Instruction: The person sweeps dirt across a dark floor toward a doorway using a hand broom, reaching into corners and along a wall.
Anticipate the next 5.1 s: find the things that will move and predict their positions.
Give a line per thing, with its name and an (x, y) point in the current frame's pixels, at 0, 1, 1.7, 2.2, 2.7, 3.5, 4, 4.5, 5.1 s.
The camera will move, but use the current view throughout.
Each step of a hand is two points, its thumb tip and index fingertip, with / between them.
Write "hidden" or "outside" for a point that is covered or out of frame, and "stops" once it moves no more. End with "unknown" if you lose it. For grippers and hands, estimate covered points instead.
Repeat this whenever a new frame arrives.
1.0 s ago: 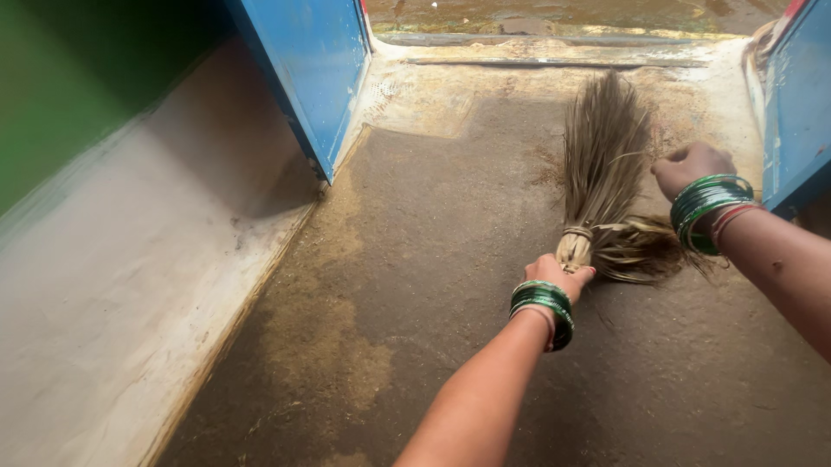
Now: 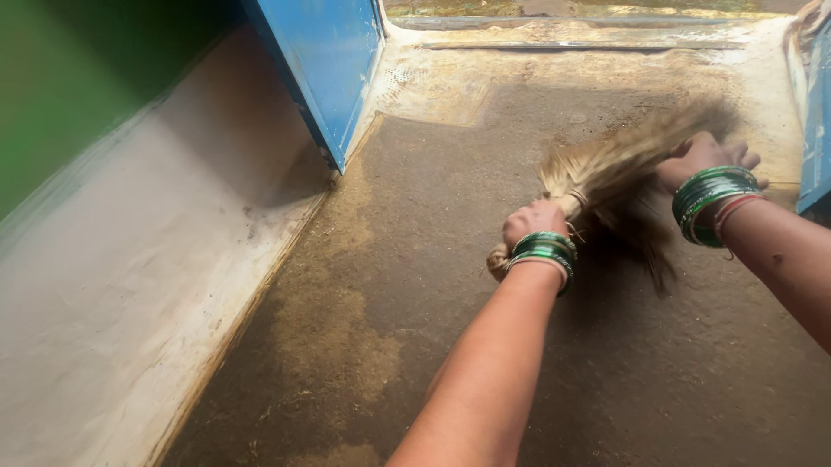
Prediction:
straw hand broom: (600, 179) (610, 259) (627, 204) (708, 258) (692, 195) (725, 229) (730, 189) (707, 173) (732, 183)
left hand: (549, 219)/(540, 222) (570, 294)/(547, 310) (628, 279)/(609, 296) (698, 323)/(669, 336) (718, 260)/(700, 278) (740, 281)/(717, 302) (759, 239)/(738, 263) (749, 223)/(718, 240) (729, 246)/(708, 262)
right hand: (664, 173)/(684, 158) (632, 161)/(642, 156) (692, 185)/(697, 173) (719, 203)/(723, 186) (782, 184)/(795, 152) (788, 189)/(807, 166) (793, 159)/(817, 137) (756, 140)/(760, 139) outside

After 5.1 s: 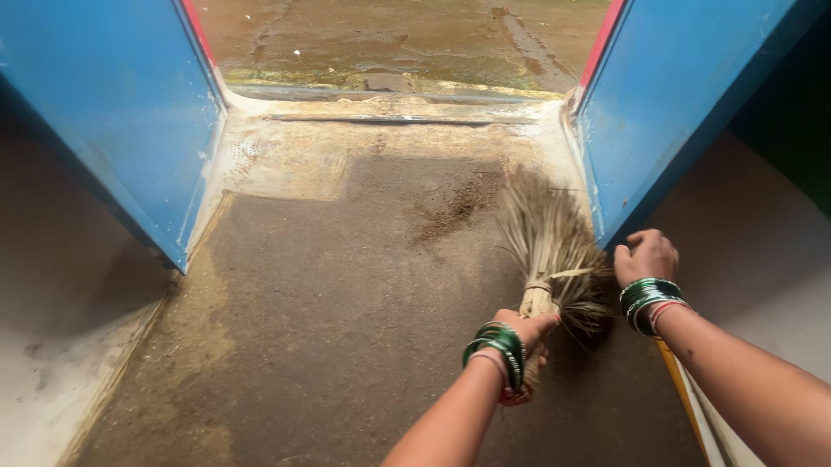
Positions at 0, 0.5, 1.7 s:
straw hand broom: (547, 262) (591, 274) (572, 304)
blue door panel: (682, 104) (694, 118) (624, 126)
left hand: (555, 320)/(544, 333) (622, 326)/(610, 344) (619, 337)/(627, 361)
right hand: (618, 245)/(630, 239) (616, 227)/(676, 217) (576, 216)/(597, 205)

